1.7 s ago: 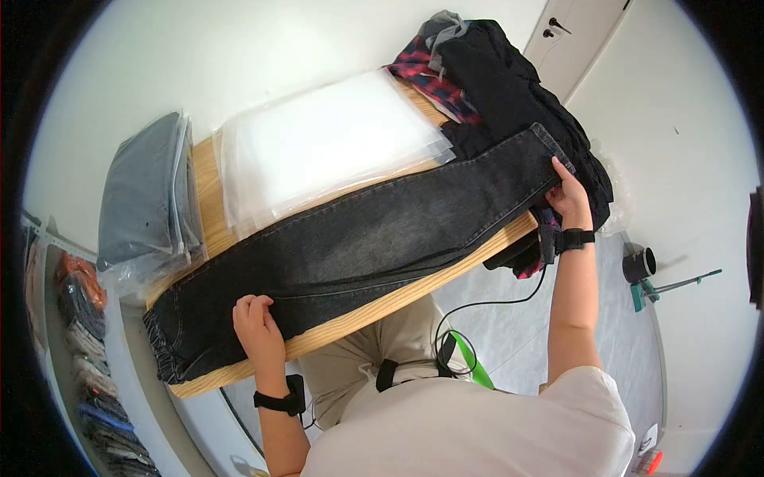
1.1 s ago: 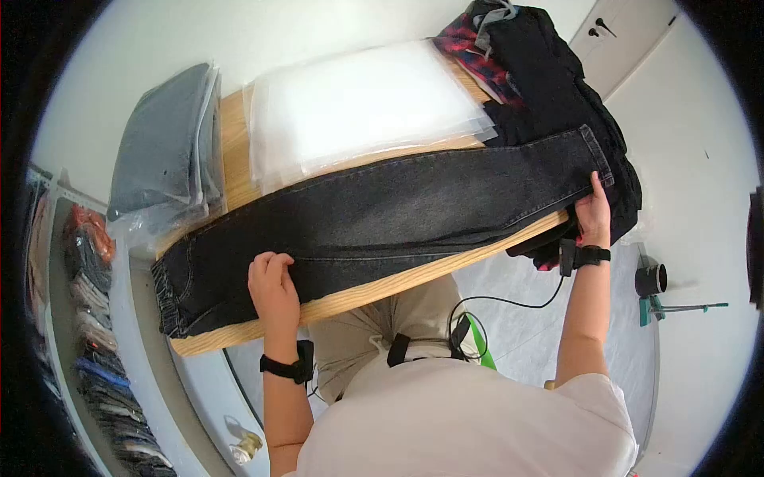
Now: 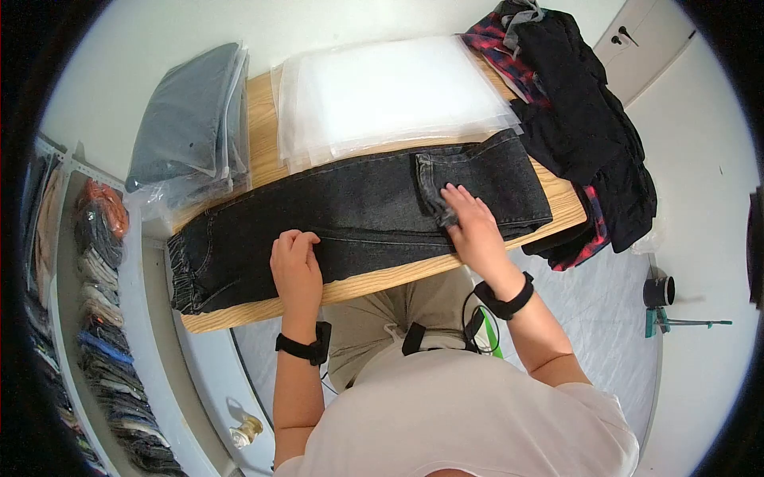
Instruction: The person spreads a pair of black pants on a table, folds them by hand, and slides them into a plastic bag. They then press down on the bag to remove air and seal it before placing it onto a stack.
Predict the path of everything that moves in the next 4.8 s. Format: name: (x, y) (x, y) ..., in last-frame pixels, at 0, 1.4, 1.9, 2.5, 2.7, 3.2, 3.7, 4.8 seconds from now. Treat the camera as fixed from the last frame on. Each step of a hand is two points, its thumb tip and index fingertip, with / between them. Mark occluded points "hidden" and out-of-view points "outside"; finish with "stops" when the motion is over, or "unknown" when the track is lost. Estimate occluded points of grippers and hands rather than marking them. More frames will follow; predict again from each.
black denim pants: (358, 217) (397, 210) (376, 216) (356, 219) (358, 220) (380, 212) (374, 215) (316, 234)
left hand: (307, 245)/(311, 241) (292, 254)/(295, 250) (292, 254)/(295, 251) (292, 253)/(295, 250) (293, 253)/(295, 249) (333, 250)/(338, 240) (333, 250)/(337, 240) (339, 254)/(334, 229)
right hand: (453, 224)/(452, 191) (595, 190)/(591, 181) (513, 210)/(515, 176) (518, 217)/(526, 194) (526, 212)/(542, 208) (544, 192)/(531, 184) (517, 201)/(525, 189) (442, 248)/(437, 209)

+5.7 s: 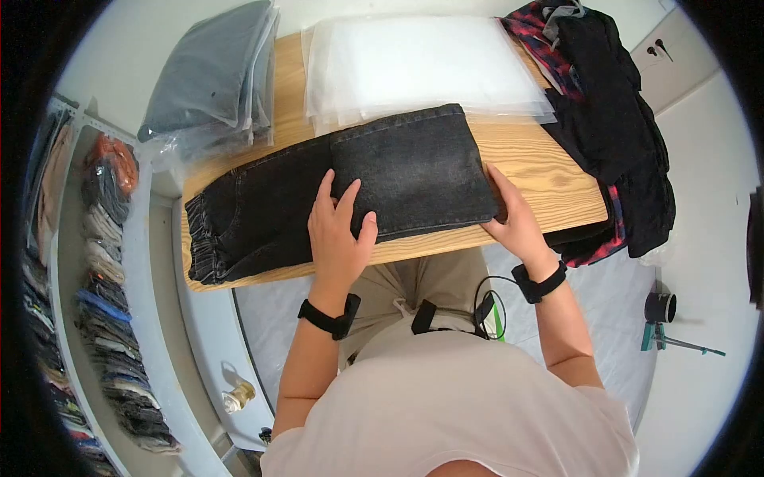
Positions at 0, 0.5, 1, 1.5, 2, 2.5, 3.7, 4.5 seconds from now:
black denim pants: (344, 191) (345, 189) (331, 193) (323, 199) (324, 194) (399, 140) (402, 175) (412, 201)
left hand: (365, 216)/(356, 184) (362, 219)/(360, 182) (360, 218)/(358, 183) (246, 292)/(223, 287) (231, 239)/(233, 234) (366, 191)/(353, 152) (338, 241)/(362, 201) (351, 231)/(342, 198)
right hand: (484, 219)/(479, 170) (487, 223)/(492, 188) (458, 227)/(448, 189) (389, 243)/(369, 210) (390, 241)/(371, 208) (394, 241)/(379, 209) (462, 171)/(456, 167) (475, 214)/(463, 187)

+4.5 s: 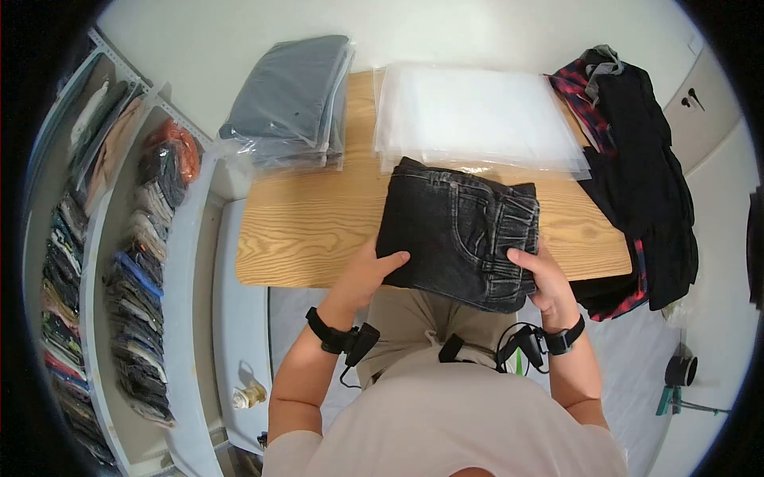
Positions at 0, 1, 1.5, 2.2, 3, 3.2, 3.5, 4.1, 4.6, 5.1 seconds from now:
black denim pants: (460, 235) (573, 236) (572, 236) (606, 262) (637, 272) (645, 277) (646, 277) (640, 269) (642, 269) (640, 275)
clear plastic bag: hidden (487, 116) (487, 119) (477, 152) (497, 184) (490, 191) (495, 203) (500, 201) (506, 189) (511, 200)
left hand: (406, 252)/(400, 225) (402, 158)/(398, 144) (418, 165)/(405, 165) (458, 226)/(457, 226) (500, 282)/(515, 255) (443, 263)/(449, 238) (442, 297)/(451, 277) (451, 289)/(453, 281) (475, 250)/(470, 249) (476, 268)/(473, 264)
right hand: (511, 250)/(503, 228) (601, 278)/(597, 264) (602, 278)/(596, 264) (632, 305)/(629, 290) (653, 321)/(650, 305) (659, 327)/(658, 314) (662, 326)/(659, 312) (660, 325)/(658, 309) (660, 328)/(658, 311) (659, 331)/(657, 314)

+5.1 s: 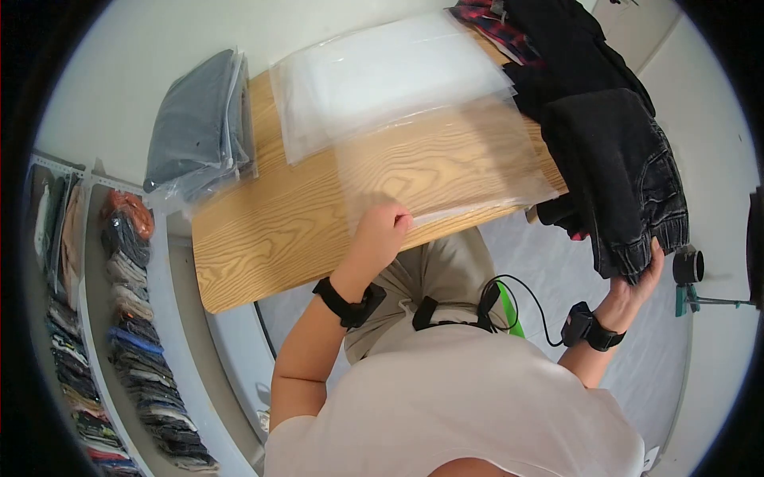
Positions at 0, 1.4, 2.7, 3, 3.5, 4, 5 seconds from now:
black denim pants: (614, 179) (618, 190) (551, 187) (478, 241) (488, 259) (522, 216) (487, 203)
clear plastic bag: (436, 137) (441, 150) (404, 138) (398, 131) (422, 115) (411, 127) (424, 125)
left hand: (412, 222)/(409, 219) (508, 205)/(507, 201) (407, 217)/(425, 192) (421, 219)/(430, 175) (405, 173)/(421, 127) (411, 189)/(447, 154) (441, 218)/(468, 191)
right hand: (655, 240)/(647, 220) (649, 244)/(645, 229) (620, 256)/(606, 226) (562, 275)/(540, 249) (568, 297)/(550, 258) (582, 252)/(565, 230) (550, 210)/(529, 203)

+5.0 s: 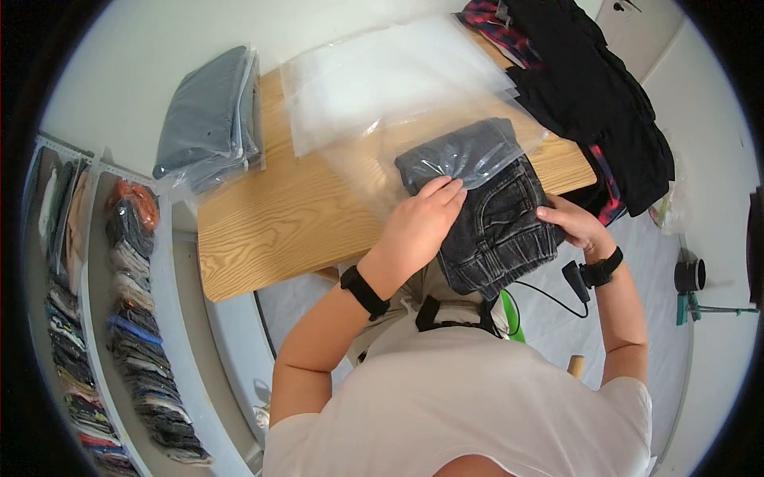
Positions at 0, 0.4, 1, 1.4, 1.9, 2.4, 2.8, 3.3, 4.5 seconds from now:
black denim pants: (481, 205) (476, 216) (471, 176) (463, 152) (439, 131) (381, 111) (360, 121) (366, 88) (377, 90)
clear plastic bag: (424, 131) (424, 130) (426, 138) (437, 141) (429, 148) (385, 136) (364, 137) (379, 132) (379, 147)
left hand: (437, 217)/(463, 193) (399, 237)/(394, 197) (399, 242)/(395, 238) (422, 255)/(418, 252) (434, 265)/(436, 259) (380, 265)/(383, 251) (398, 223)/(406, 183) (431, 274)/(463, 240) (286, 271)/(294, 273)
right hand: (540, 212)/(522, 206) (525, 230)/(509, 219) (512, 200)/(503, 192) (498, 177)/(487, 172) (449, 161)/(434, 158) (379, 130)/(363, 131) (361, 151)/(349, 153) (352, 103)/(344, 99) (533, 219)/(525, 222)

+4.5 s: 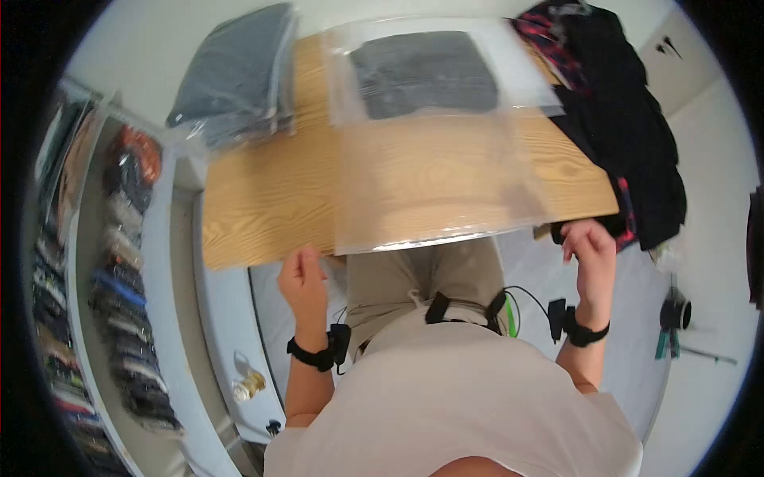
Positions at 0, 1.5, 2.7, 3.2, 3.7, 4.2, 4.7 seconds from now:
black denim pants: (424, 74) (424, 74) (436, 99) (429, 140) stops
clear plastic bag: (432, 134) (457, 129) (432, 152) (429, 187) (429, 187) (425, 156) (423, 135)
left hand: (308, 248)/(315, 251) (414, 244)/(414, 239) (355, 139)/(376, 129) (309, 248)/(298, 221) (345, 243)/(356, 222) (318, 173)/(342, 204) (332, 176)/(340, 192)
right hand: (570, 236)/(563, 237) (557, 214)/(556, 227) (509, 129)/(499, 125) (533, 222)/(547, 189) (524, 218)/(515, 198) (535, 158)/(516, 174) (539, 117)/(525, 128)

